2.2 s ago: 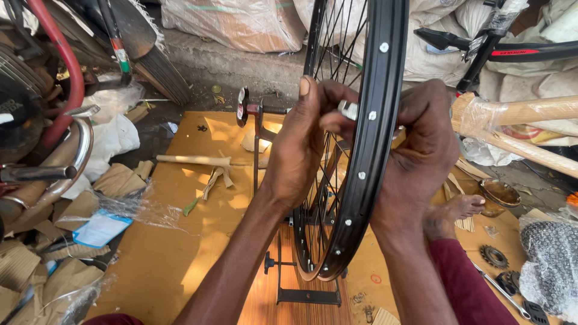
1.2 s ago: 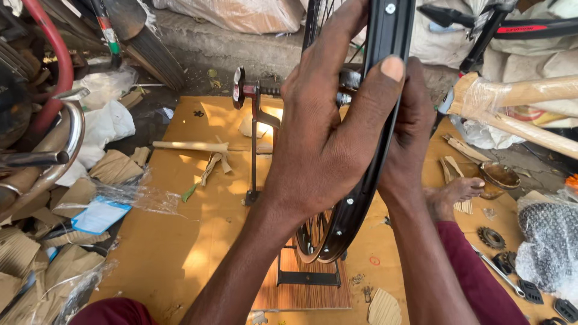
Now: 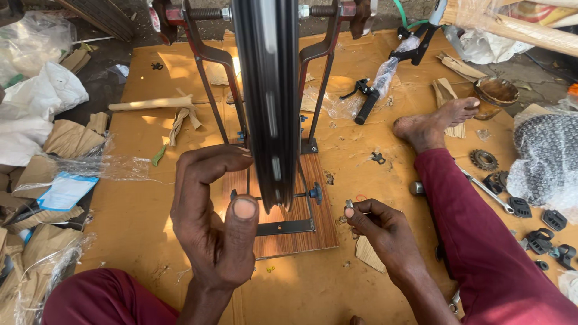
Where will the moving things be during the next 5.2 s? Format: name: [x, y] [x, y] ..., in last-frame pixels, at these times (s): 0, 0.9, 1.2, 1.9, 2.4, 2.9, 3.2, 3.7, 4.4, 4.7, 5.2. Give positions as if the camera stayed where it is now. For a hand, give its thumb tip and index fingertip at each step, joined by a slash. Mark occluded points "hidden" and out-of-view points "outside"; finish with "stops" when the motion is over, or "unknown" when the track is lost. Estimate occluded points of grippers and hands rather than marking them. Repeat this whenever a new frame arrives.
black spoked bicycle wheel: [269, 77] [278, 81] [276, 81] [278, 85] [279, 83] [278, 83] [276, 85] [271, 83] [260, 76] [262, 71] [260, 43]
round silver spoke wrench: [350, 206] [346, 207] [350, 195] [346, 192] [345, 195] [344, 197] [343, 197] [346, 196] [350, 193] [346, 188] [331, 174]
left hand: [248, 195]/[240, 170] [270, 190]/[256, 177] [274, 187]/[261, 180] [274, 189]/[259, 181] [285, 191]/[270, 178] [278, 213]/[275, 202] [277, 216]/[273, 204] [277, 218]/[276, 207] [277, 208]/[275, 197] [275, 211]/[273, 198] [276, 209]/[266, 188]
right hand: [350, 211]/[348, 218] [345, 210]/[342, 219] [358, 197]/[347, 199] [354, 186]/[343, 205] [354, 190]/[343, 209] [352, 192]/[340, 210] [349, 194]/[338, 209] [351, 193]/[342, 209] [359, 192]/[346, 209] [343, 200]/[346, 192] [327, 194]/[363, 155]

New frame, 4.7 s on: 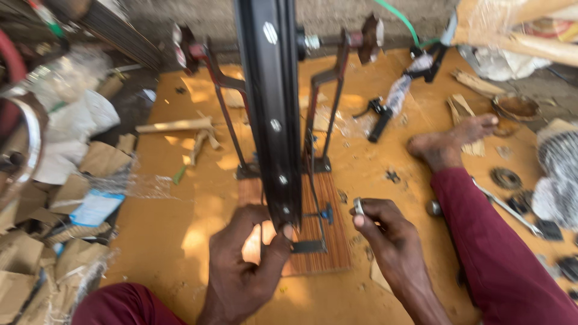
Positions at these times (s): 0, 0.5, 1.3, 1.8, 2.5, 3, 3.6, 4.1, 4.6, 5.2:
black spoked bicycle wheel: [274, 99] [272, 74] [272, 21] outside [283, 25] [287, 32] [282, 25] [268, 16] [262, 13] [282, 30]
round silver spoke wrench: [359, 208] [340, 195] [310, 109] [282, 28] [278, 14] [285, 39] [276, 27] outside outside [277, 6]
left hand: [285, 231]/[284, 218] [287, 230]/[277, 209] [286, 123]/[249, 54] [274, 6]/outside outside/[305, 41] [227, 12]/[299, 27] [233, 75]/[256, 58] [294, 123]/[273, 70] [290, 66]/outside outside
right hand: [356, 220]/[358, 211] [337, 215]/[372, 177] [302, 106]/[299, 87] [294, 38]/outside [312, 48]/outside [280, 64]/[313, 32] [271, 30]/outside [315, 10]/outside [312, 42]/[303, 20] [294, 35]/outside

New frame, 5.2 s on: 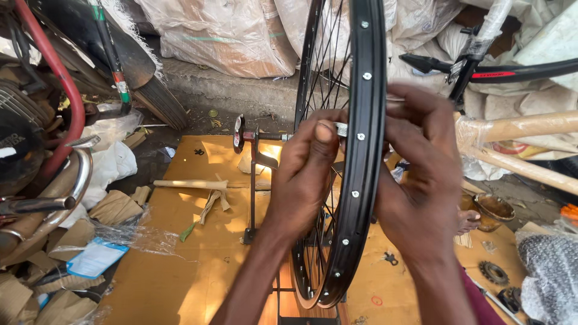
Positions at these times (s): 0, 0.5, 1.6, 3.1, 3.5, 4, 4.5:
round silver spoke wrench: [342, 130] [342, 135] [341, 153] [346, 140] [338, 130] [390, 142] [343, 144]
left hand: [325, 120]/[357, 119] [317, 127]/[317, 127] [359, 190]/[318, 129] [315, 134]/[327, 128] [354, 246]/[339, 202] [355, 187]/[343, 125] [331, 156]/[342, 122]
right hand: [352, 149]/[359, 127] [336, 152]/[357, 113] [336, 155]/[350, 123] [337, 145]/[358, 132] [342, 132]/[347, 133] [356, 159]/[351, 155] [336, 142]/[352, 129]

